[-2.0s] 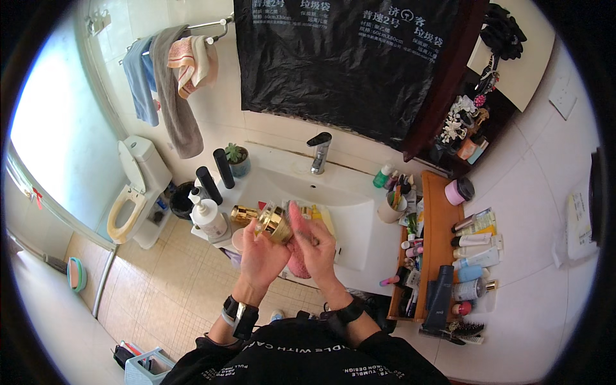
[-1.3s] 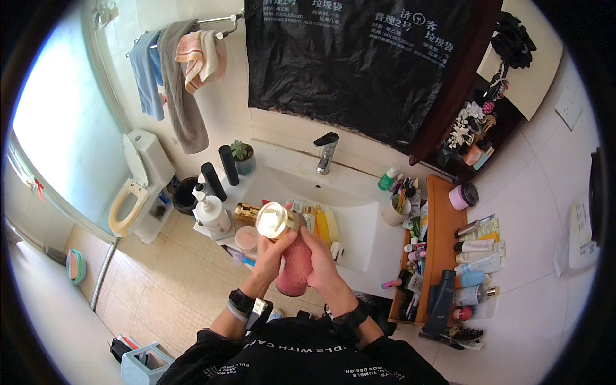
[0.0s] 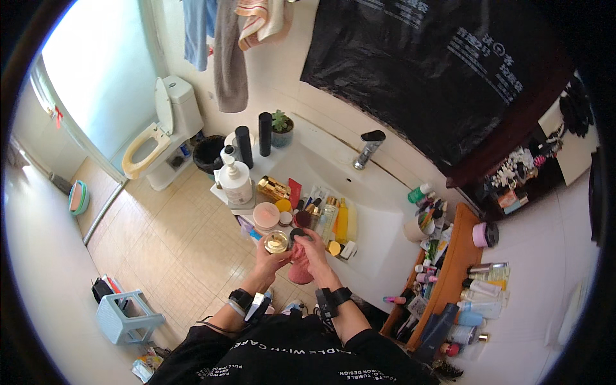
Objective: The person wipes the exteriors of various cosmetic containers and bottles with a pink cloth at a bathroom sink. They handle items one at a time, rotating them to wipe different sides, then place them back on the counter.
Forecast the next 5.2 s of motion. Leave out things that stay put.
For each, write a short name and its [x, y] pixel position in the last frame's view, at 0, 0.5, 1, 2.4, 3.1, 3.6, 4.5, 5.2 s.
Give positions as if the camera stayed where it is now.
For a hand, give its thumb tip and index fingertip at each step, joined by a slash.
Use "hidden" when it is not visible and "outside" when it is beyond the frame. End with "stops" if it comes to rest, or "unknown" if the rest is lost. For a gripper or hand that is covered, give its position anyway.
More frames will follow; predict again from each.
gold-lidded cosmetic jar: [277, 244] [285, 241] [289, 234] stops
pink cloth: [299, 267] [303, 269] [308, 268] [371, 252] [406, 279] [409, 282] [406, 271] [343, 246]
large dark jar with black lid: [492, 234] [492, 234] [492, 234] [492, 234] [492, 234] [487, 235] [455, 215] [329, 251]
left hand: [290, 252]/[276, 236] [285, 239]/[275, 227] [289, 236]/[278, 238] [376, 226]/[378, 226] [469, 242]/[471, 230] [475, 249]/[487, 232] [448, 232]/[452, 198] [342, 273]/[330, 226]
right hand: [297, 235]/[302, 229] [302, 239]/[306, 233] [308, 241]/[310, 235] [389, 243]/[378, 231] [429, 272]/[423, 261] [429, 278]/[421, 268] [430, 268]/[420, 255] [349, 253]/[347, 236]

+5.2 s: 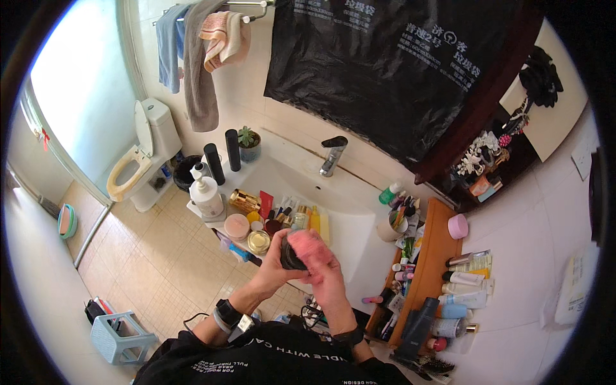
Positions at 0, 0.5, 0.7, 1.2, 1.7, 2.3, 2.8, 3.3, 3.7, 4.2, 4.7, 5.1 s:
pink cloth: [308, 248] [300, 244] [273, 259] [300, 247] [297, 249] [289, 262] [284, 260] [272, 262] [287, 257] [274, 262] [295, 264] [285, 259]
large dark jar with black lid: [293, 253] [270, 255] [254, 245] [265, 259] [266, 263] [269, 280] [264, 281] [266, 289] [269, 281] [269, 289] [253, 263] [247, 264]
left hand: [309, 275]/[295, 231] [283, 280]/[274, 236] [272, 269]/[259, 227] [280, 279]/[264, 234] [282, 282]/[264, 233] [278, 289]/[278, 263] [274, 288]/[275, 261] [280, 287]/[281, 263] [279, 284]/[278, 261] [281, 289]/[283, 264] [265, 271]/[258, 241] [263, 269]/[257, 243]
right hand: [314, 255]/[311, 239] [302, 244]/[296, 231] [277, 260]/[280, 240] [298, 246]/[297, 231] [293, 251]/[292, 229] [289, 263]/[285, 269] [281, 270]/[272, 270] [277, 271]/[266, 266] [286, 267]/[275, 267] [278, 269]/[268, 267] [295, 263]/[284, 253] [285, 262]/[277, 250]

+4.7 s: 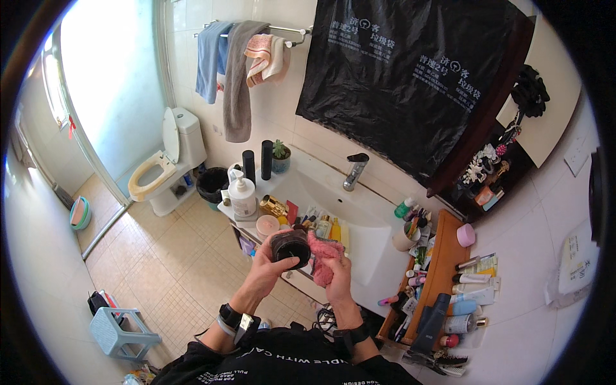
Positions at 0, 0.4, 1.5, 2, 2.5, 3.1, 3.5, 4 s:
pink cloth: [324, 255] [317, 249] [321, 249] [320, 251] [317, 244] [316, 240] [319, 253] [315, 251]
large dark jar with black lid: [291, 248] [286, 248] [286, 249] [281, 247] [282, 251] [286, 251] [280, 248] [278, 242]
left hand: [298, 259]/[293, 233] [297, 257]/[292, 235] [290, 250]/[285, 233] [288, 249]/[283, 231] [294, 255]/[286, 237] [299, 257]/[290, 238] [285, 248]/[287, 233] [275, 238]/[281, 226]
right hand: [324, 254]/[316, 245] [316, 253]/[310, 241] [319, 237]/[318, 232] [308, 245]/[309, 242] [302, 244]/[304, 241] [300, 240]/[306, 234] [305, 251]/[308, 248] [301, 248]/[303, 244]

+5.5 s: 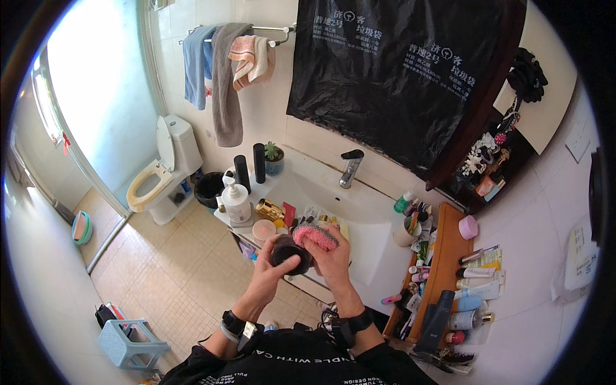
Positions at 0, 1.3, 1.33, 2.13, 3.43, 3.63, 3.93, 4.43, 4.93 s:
pink cloth: [316, 237] [314, 254] [314, 252] [311, 258] [319, 250] stops
large dark jar with black lid: [291, 255] [280, 250] [280, 249] [279, 247] [287, 251] [282, 247] [286, 251] stops
left hand: [293, 255]/[290, 237] [281, 248]/[278, 235] [284, 249]/[279, 235] [277, 246]/[279, 231] [286, 249]/[289, 235] [283, 247]/[284, 231] [286, 248]/[289, 233] [279, 247]/[296, 238] [282, 248]/[292, 238]
right hand: [305, 241]/[313, 238] [302, 252]/[307, 242] [302, 251]/[307, 240] [296, 258]/[303, 240] [305, 249]/[307, 238] [307, 251]/[307, 238] [307, 248]/[311, 234] [304, 253]/[309, 239] [307, 246]/[310, 232]

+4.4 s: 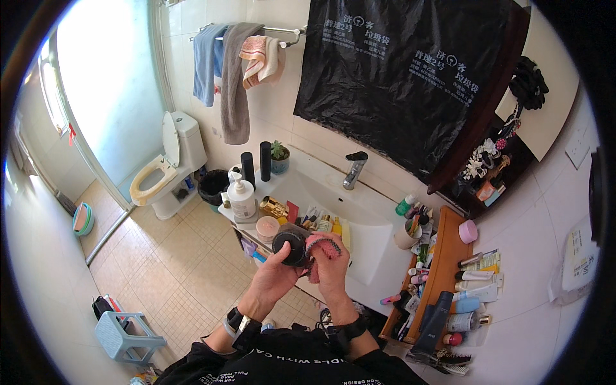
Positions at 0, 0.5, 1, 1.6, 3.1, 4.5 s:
pink cloth: [321, 250] [322, 247] [319, 255] [309, 260] [312, 258] [320, 235]
left hand: [283, 242]/[300, 234] [286, 243]/[296, 234] [274, 241]/[285, 225] [281, 244]/[284, 232] [278, 236]/[291, 228] [288, 243]/[290, 233]
right hand: [307, 249]/[312, 236] [310, 242]/[314, 228] [317, 243]/[315, 233] [302, 247]/[302, 240] [307, 245]/[308, 239] [308, 234]/[314, 228]

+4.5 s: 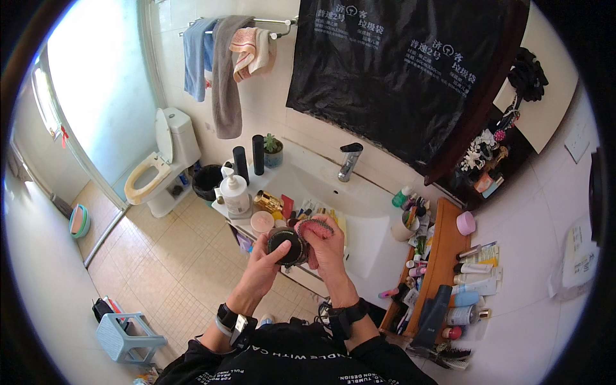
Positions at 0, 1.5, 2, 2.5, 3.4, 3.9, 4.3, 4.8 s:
pink cloth: [315, 230] [316, 245] [310, 248] [316, 233] [312, 250] [315, 236] [304, 236] [298, 244]
left hand: [283, 239]/[285, 228] [279, 238]/[283, 226] [278, 239]/[281, 224] [295, 256]/[295, 233] [275, 239]/[291, 226] [282, 245]/[291, 228] [275, 239]/[279, 224] [261, 233]/[271, 217]
right hand: [303, 229]/[308, 222] [308, 234]/[305, 231] [301, 242]/[308, 230] [306, 234]/[309, 223] [306, 238]/[301, 235] [306, 235]/[307, 228] [296, 239]/[304, 223] [288, 247]/[303, 223]

